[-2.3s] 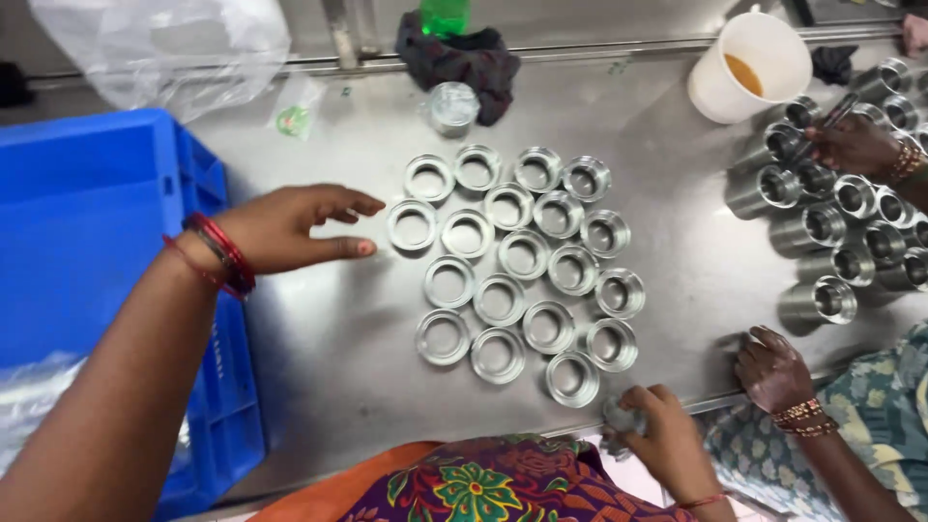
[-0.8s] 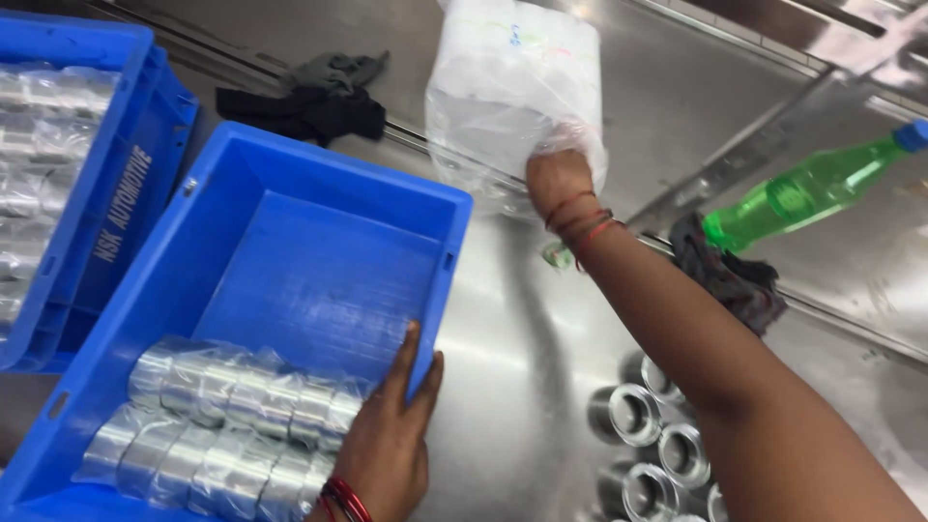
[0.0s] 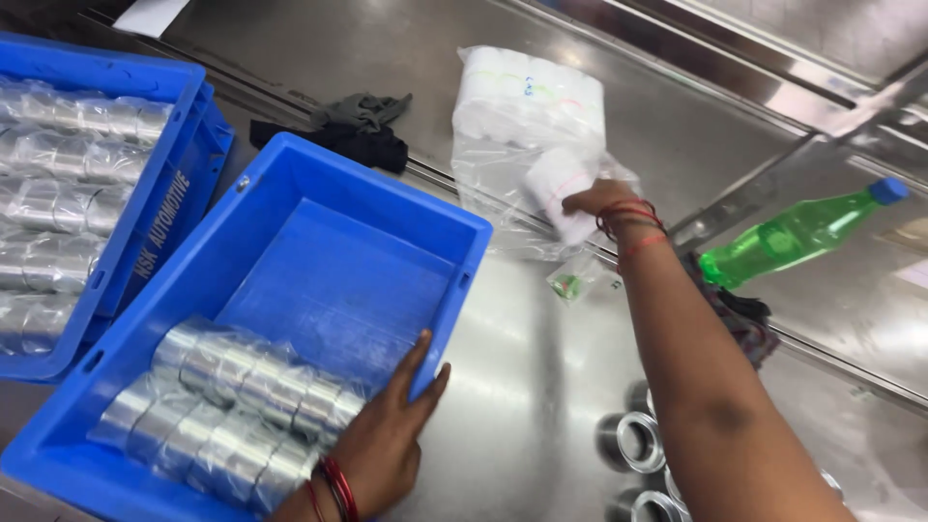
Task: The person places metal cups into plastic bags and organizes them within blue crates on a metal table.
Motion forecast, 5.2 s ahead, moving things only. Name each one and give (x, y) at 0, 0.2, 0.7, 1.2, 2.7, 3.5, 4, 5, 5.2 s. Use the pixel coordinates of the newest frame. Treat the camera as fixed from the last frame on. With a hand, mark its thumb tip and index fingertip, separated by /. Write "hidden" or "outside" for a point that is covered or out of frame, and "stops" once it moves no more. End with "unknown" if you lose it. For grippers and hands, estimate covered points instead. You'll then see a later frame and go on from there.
stack of clear plastic bags: (560, 191) (561, 243) (545, 436) (528, 461) outside (546, 454) (547, 465) (570, 451) (575, 461)
red rubber band: hidden hidden (588, 516) outside hidden (669, 296) stops
left hand: (399, 436)/(442, 372) (411, 419)/(451, 355) outside (537, 511)/(532, 498) (625, 282)/(623, 281) (540, 464)/(582, 462) (575, 518)/(546, 464) outside/(532, 463) (541, 521)/(513, 462)
right hand: (567, 211)/(589, 195) (576, 284)/(570, 250) outside/(574, 470) outside/(556, 508) outside outside/(598, 469) outside/(578, 487) outside/(627, 500) outside/(631, 505)

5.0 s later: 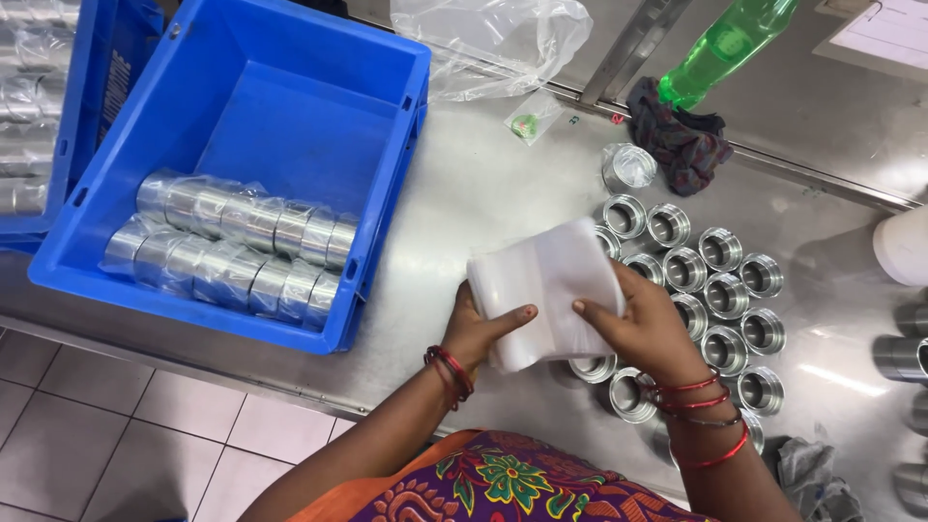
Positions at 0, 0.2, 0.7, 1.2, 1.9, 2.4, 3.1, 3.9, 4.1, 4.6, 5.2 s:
stack of clear plastic bags: (545, 294) (552, 305) (525, 294) (488, 334) (459, 325) (460, 328) (513, 361) (513, 361) (513, 361) (513, 361) (497, 335)
folded wad of plastic bags: hidden hidden hidden hidden hidden hidden (539, 315) (525, 89) (498, 57) (482, 66) (482, 66)
left hand: (529, 309)/(500, 276) (510, 312)/(485, 282) (476, 309)/(470, 272) (416, 336)/(443, 323) (449, 353)/(404, 326) (453, 352)/(425, 329) (500, 333)/(510, 295) (415, 234)/(417, 211) (417, 233)/(422, 222) (409, 231)/(415, 210) (545, 364)/(557, 357)
right hand: (577, 311)/(581, 279) (589, 318)/(588, 292) (561, 323)/(561, 297) (555, 364)/(531, 348) (486, 412)/(478, 298) (481, 415)/(480, 298) (565, 336)/(540, 275) (545, 93)/(556, 64) (519, 59)/(532, 42) (546, 58)/(559, 29) (568, 404)/(593, 365)

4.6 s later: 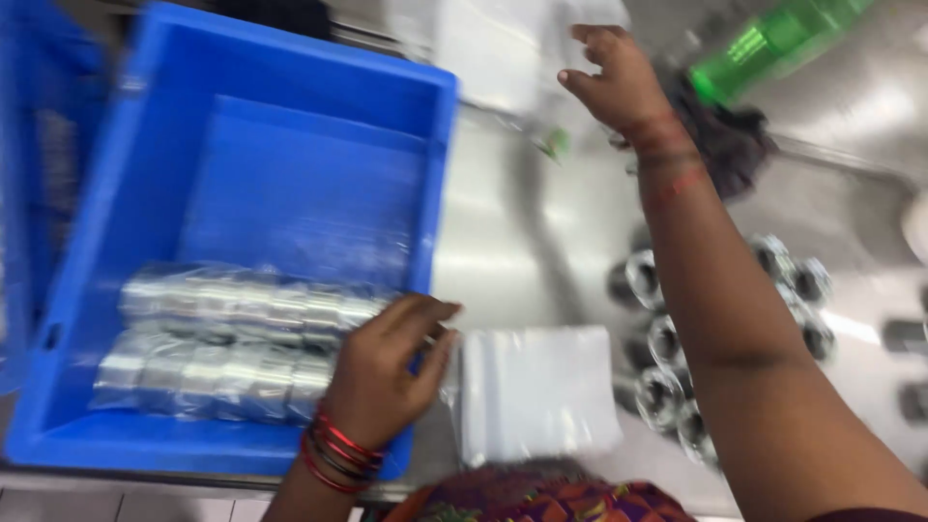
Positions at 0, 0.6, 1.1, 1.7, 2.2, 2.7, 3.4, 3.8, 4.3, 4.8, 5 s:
stack of clear plastic bags: (534, 391) (540, 402) outside stops
metal cup: (641, 413) (641, 413) (664, 416) (638, 418) (610, 416) (618, 334) (576, 305) stops
metal cup: (664, 341) (664, 341) (664, 341) (664, 341) (664, 341) (664, 341) (617, 390) (636, 452) (638, 413) (658, 375) (658, 375)
metal cup: (642, 278) (642, 278) (642, 278) (642, 278) (642, 278) (642, 278) (642, 278) (642, 278) (642, 278) (647, 300) (636, 334)
left hand: (454, 337)/(458, 310) (593, 431)/(605, 421) (590, 405)/(584, 404) (624, 428)/(619, 421) (592, 433)/(587, 387) (603, 423)/(600, 411) (590, 410)/(587, 402) (633, 431)/(629, 418) (591, 398)/(578, 368) (588, 403)/(581, 397) (577, 395)/(573, 393)
right hand: (568, 78)/(581, 44) (620, 471)/(641, 424) (641, 439)/(691, 396) (623, 444)/(612, 370) (583, 403)/(594, 375) (611, 351)/(614, 325) (617, 411)/(623, 355) (564, 414)/(578, 359) (599, 391)/(600, 373) (660, 328)/(632, 279) (660, 363)/(640, 314)

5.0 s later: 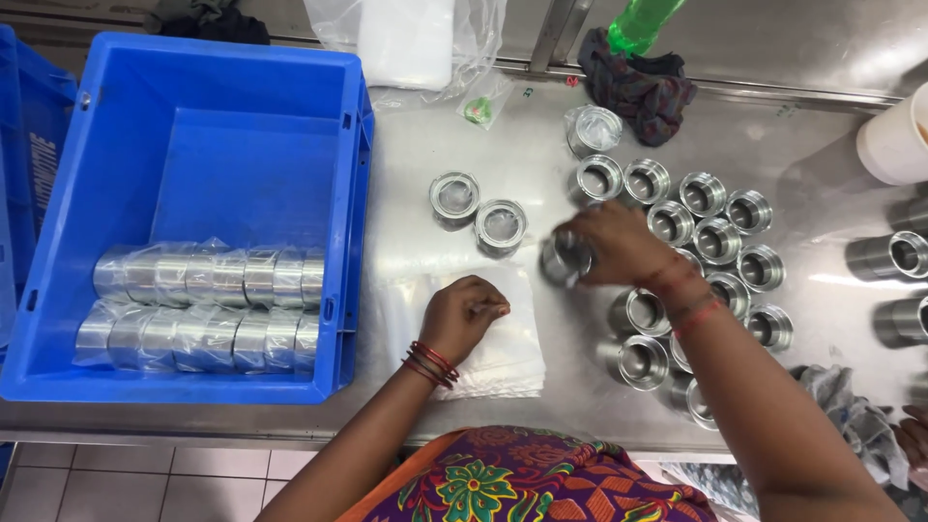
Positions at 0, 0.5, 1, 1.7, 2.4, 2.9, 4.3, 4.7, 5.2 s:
metal cup: (566, 255) (540, 321) (504, 312) (529, 176) stops
metal cup: (597, 178) (597, 178) (597, 178) (596, 184) (551, 315) (507, 318) (550, 220) stops
metal cup: (632, 249) (632, 249) (632, 249) (632, 249) (632, 249) (632, 249) (563, 334) (515, 304) (584, 265)
left hand: (504, 311)/(502, 310) (523, 311)/(522, 303) (495, 318)/(493, 296) (510, 313)/(506, 314) (519, 319)/(516, 313) (496, 326)/(487, 302) (536, 322)/(533, 316) (502, 320)/(491, 288) (531, 326)/(528, 319)
right hand: (584, 275)/(559, 232) (533, 358)/(507, 291) (524, 323)/(510, 300) (575, 208)/(614, 141) (533, 356)/(512, 291) (515, 329)/(498, 311) (525, 366)/(505, 292) (523, 317)/(511, 301) (587, 282)/(585, 261)

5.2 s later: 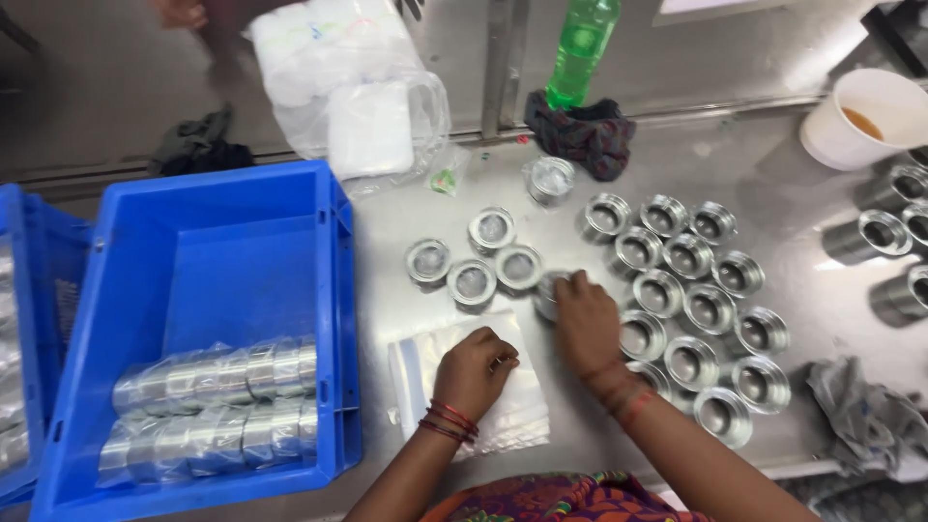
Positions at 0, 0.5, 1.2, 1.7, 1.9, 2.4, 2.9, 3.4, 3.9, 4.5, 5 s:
metal cup: (554, 294) (545, 266) stops
metal cup: (639, 335) (637, 329) (537, 369) (486, 355) (485, 374) (556, 338) (515, 300) stops
metal cup: (647, 383) (647, 383) (647, 383) (647, 383) (647, 383) (647, 383) (634, 395) (601, 380) (589, 371) (556, 352) (528, 348)
left hand: (515, 363)/(512, 356) (515, 363)/(512, 361) (499, 360)/(496, 357) (485, 372)/(475, 343) (489, 377)/(477, 363) (508, 376)/(512, 371) (518, 378)/(504, 370) (509, 375)/(498, 366) (499, 370)/(492, 367) (511, 355)/(507, 356) (517, 369)/(511, 351)
right hand: (564, 309)/(557, 290) (609, 348)/(662, 298) (538, 404)/(512, 338) (503, 361)/(499, 347) (513, 387)/(491, 357) (573, 354)/(570, 331) (640, 452)/(614, 379) (598, 413)/(594, 347) (581, 399)/(589, 338) (557, 374)/(540, 328) (513, 355)/(515, 326)

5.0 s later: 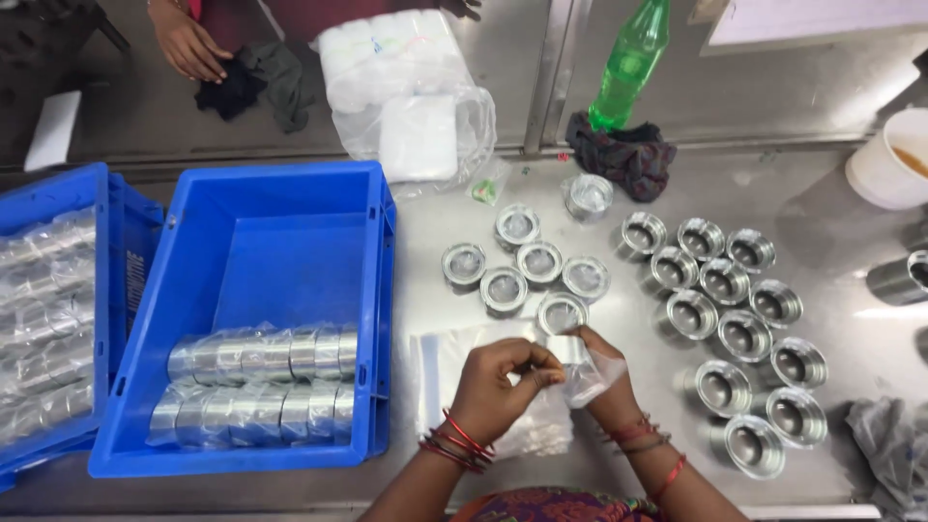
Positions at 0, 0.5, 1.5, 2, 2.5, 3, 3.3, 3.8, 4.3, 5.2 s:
metal cup: (571, 360) (569, 381) (586, 234) stops
metal cup: (642, 233) (642, 233) (650, 235) (616, 361) (575, 383) (578, 370) (652, 330) (622, 326) stops
metal cup: (722, 387) (722, 387) (722, 387) (722, 387) (722, 387) (722, 387) (722, 387) (673, 380) (578, 380) (599, 327)
left hand: (560, 378)/(554, 361) (561, 399)/(557, 382) (550, 387)/(541, 377) (542, 377)/(538, 374) (572, 369)/(566, 362) (561, 390)/(556, 368) (564, 375)/(556, 360) (549, 384)/(545, 380) (533, 374)/(537, 363) (558, 383)/(546, 357)
right hand: (552, 369)/(555, 340) (561, 401)/(565, 381) (639, 280)/(642, 210) (617, 393)/(602, 341) (545, 396)/(543, 346) (582, 388)/(572, 376) (655, 362)/(655, 336) (661, 407)/(690, 350) (565, 409)/(549, 349) (592, 340)/(600, 312)

